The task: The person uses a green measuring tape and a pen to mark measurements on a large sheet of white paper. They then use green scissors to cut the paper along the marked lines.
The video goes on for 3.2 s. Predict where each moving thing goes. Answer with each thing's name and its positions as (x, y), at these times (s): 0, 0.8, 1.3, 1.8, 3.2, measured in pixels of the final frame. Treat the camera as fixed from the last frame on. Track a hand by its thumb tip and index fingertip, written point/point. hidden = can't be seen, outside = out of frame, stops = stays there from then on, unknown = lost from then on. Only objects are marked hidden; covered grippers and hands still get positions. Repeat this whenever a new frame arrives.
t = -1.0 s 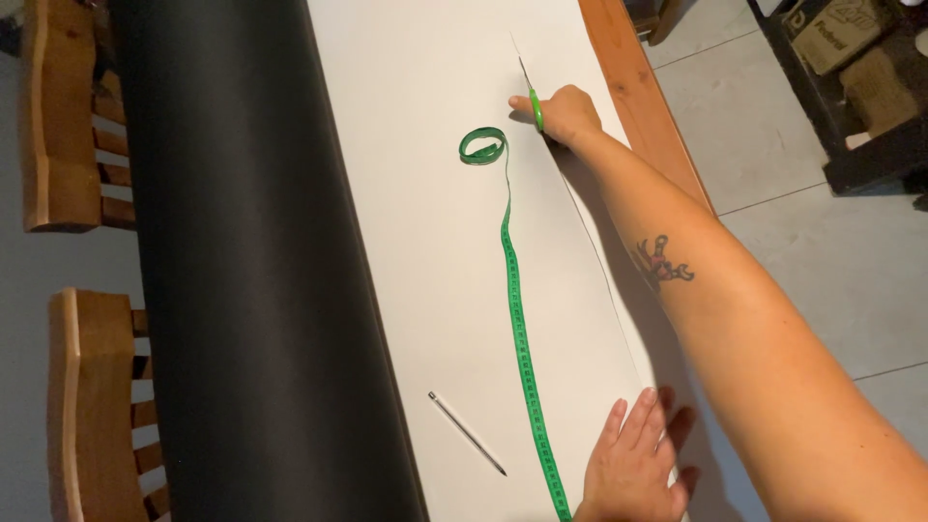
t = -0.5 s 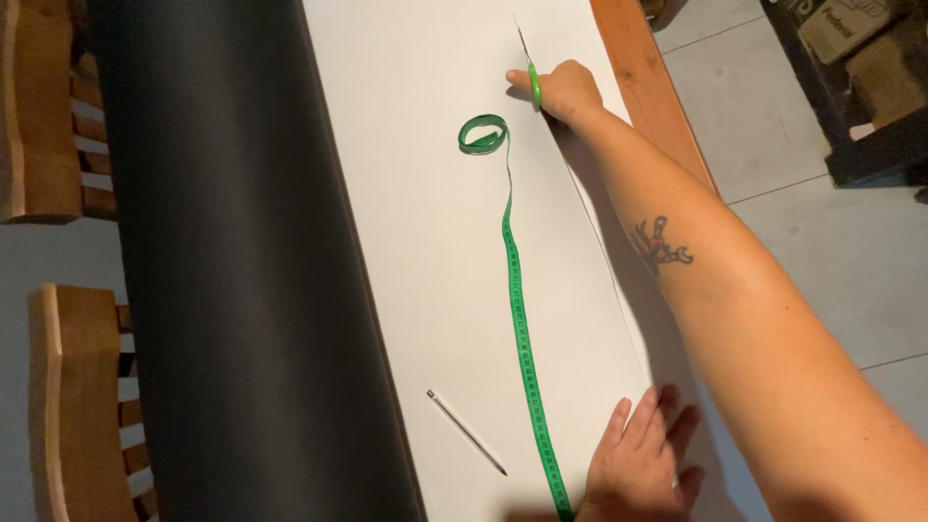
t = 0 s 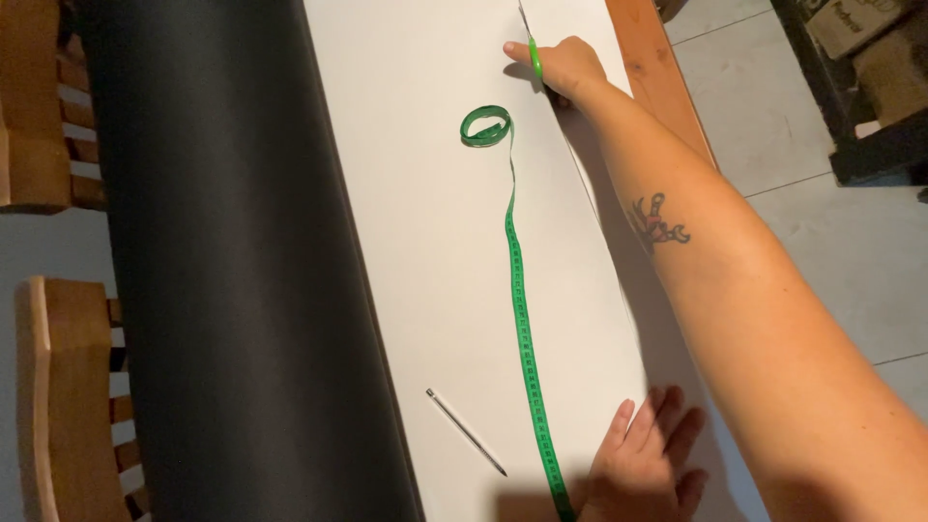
green-handled scissors: (532, 46) (819, 515) outside outside (731, 85)
left hand: (701, 477)/(696, 410) (719, 473)/(720, 416) outside outside (630, 403)/(597, 432)
right hand: (505, 52)/(543, 78) (774, 521)/(789, 483) outside outside (725, 85)/(722, 147)

